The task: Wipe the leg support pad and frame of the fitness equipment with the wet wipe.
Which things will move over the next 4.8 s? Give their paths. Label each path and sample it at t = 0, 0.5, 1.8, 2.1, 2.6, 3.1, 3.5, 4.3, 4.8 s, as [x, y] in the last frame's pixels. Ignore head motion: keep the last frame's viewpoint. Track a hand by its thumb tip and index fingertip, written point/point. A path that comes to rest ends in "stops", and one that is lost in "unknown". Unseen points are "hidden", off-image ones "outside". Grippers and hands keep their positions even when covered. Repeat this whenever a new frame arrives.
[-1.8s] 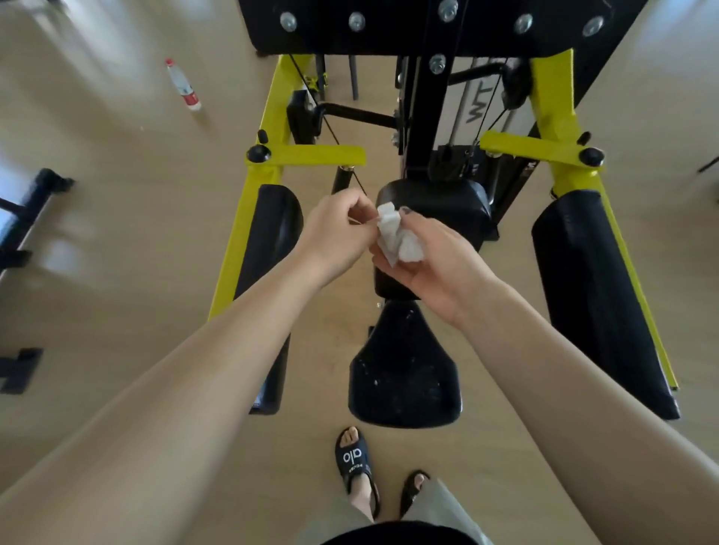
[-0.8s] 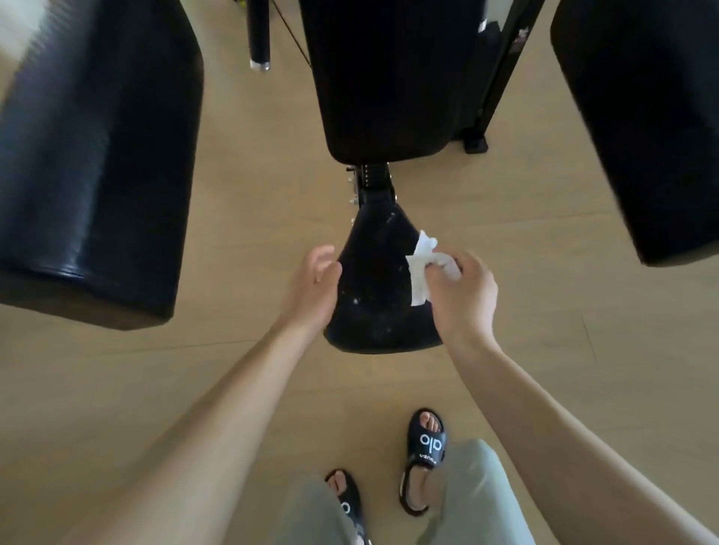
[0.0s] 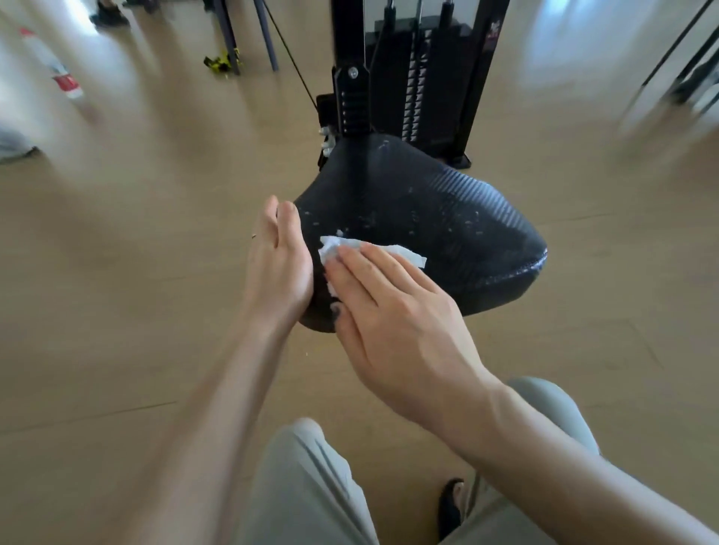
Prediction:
white wet wipe: [362, 254] [366, 246] [461, 216] [344, 237] [333, 266] [313, 226] [360, 171] [305, 222] [421, 214]
left hand: [281, 198]/[274, 191] [278, 207]/[299, 214] [268, 210]/[302, 220] [255, 209]/[285, 203] [253, 206]/[297, 209] [238, 215]/[272, 201] [244, 214]/[284, 205] [239, 211]/[274, 207] [242, 211]/[292, 217]
right hand: [347, 296]/[342, 258] [330, 291]/[342, 248] [430, 231]/[438, 203] [353, 267]/[323, 222] [338, 322]/[323, 248] [313, 252]/[292, 220] [361, 190]/[346, 168] [305, 268]/[279, 231] [429, 238]/[402, 203]

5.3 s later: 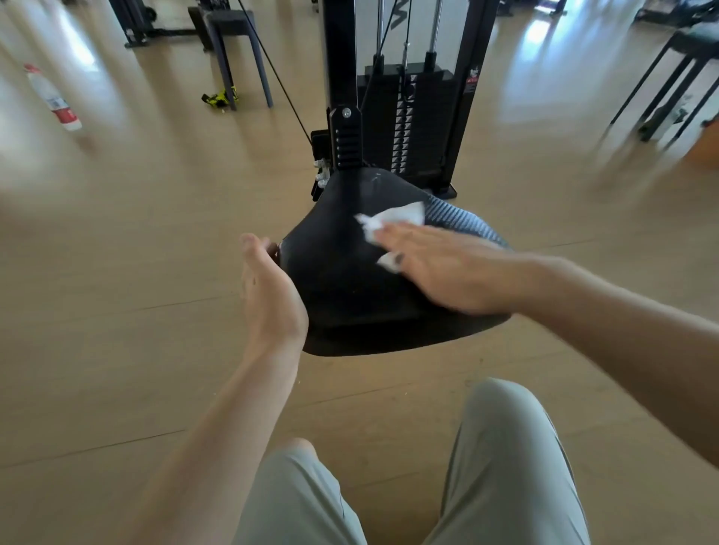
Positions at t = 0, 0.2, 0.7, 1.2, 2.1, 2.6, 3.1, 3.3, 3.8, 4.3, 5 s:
white wet wipe: [390, 227] [380, 222] [321, 187] [392, 176] [324, 266] [308, 251] [411, 190] [479, 224] [331, 240] [313, 273] [392, 231]
left hand: [248, 236]/[300, 255] [256, 236]/[296, 253] [260, 234]/[278, 269] [259, 236]/[288, 275] [261, 231]/[309, 251] [249, 231]/[305, 240] [250, 230]/[314, 248] [250, 230]/[302, 236] [253, 231]/[309, 253] [252, 228]/[317, 246] [252, 232]/[302, 240]
right hand: [402, 253]/[372, 227] [381, 254]/[362, 225] [339, 188]/[334, 177] [399, 188]/[391, 178] [340, 307]/[319, 273] [324, 278]/[302, 249] [422, 202]/[410, 193] [487, 244]/[465, 225] [341, 276]/[320, 242] [327, 317]/[301, 275] [402, 208]/[398, 206]

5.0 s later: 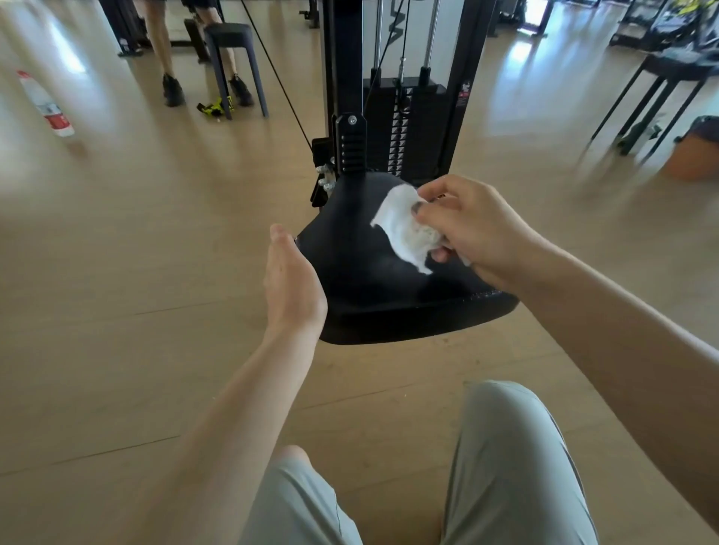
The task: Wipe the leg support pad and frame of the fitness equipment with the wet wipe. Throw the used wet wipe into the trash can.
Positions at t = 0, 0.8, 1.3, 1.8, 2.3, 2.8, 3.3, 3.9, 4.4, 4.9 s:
white wet wipe: [406, 226] [359, 257] [397, 277] [330, 202] [442, 215] [340, 289] [378, 189] [424, 272] hidden hidden
left hand: [274, 226]/[318, 236] [279, 226]/[314, 229] [274, 227]/[311, 231] [272, 224]/[316, 265] [275, 225]/[315, 261] [273, 225]/[324, 236] [269, 229]/[328, 259] [374, 161]/[335, 199] unknown
right hand: [415, 204]/[411, 203] [366, 276]/[363, 244] [413, 316]/[391, 275] [342, 210]/[330, 202] [444, 221]/[432, 225] [367, 326]/[334, 281] [386, 196]/[376, 188] [442, 280]/[421, 285] unknown

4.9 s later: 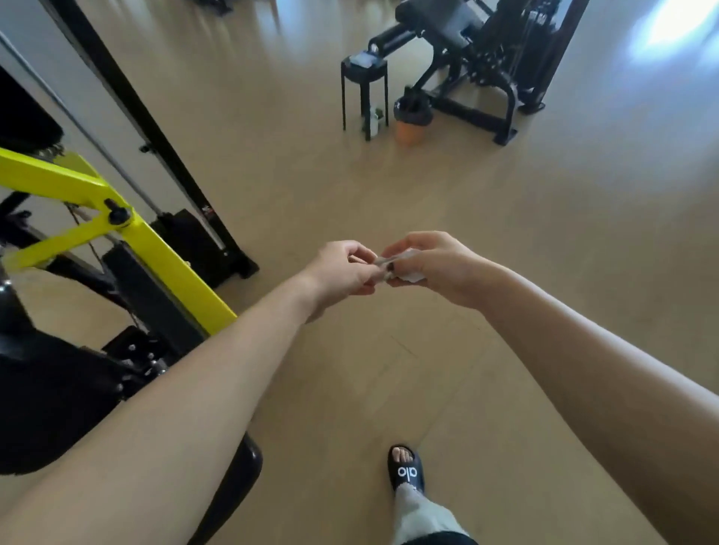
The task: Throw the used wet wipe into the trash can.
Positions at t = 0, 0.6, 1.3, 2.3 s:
white wet wipe: [401, 266] [411, 111] [435, 14] [423, 26]
left hand: [385, 275]/[377, 269] [403, 115]/[396, 109] [424, 17]/[422, 12] [413, 1]/[412, 1]
right hand: [396, 274]/[388, 264] [415, 122]/[407, 110] [440, 20]/[438, 15] [425, 23]/[427, 27]

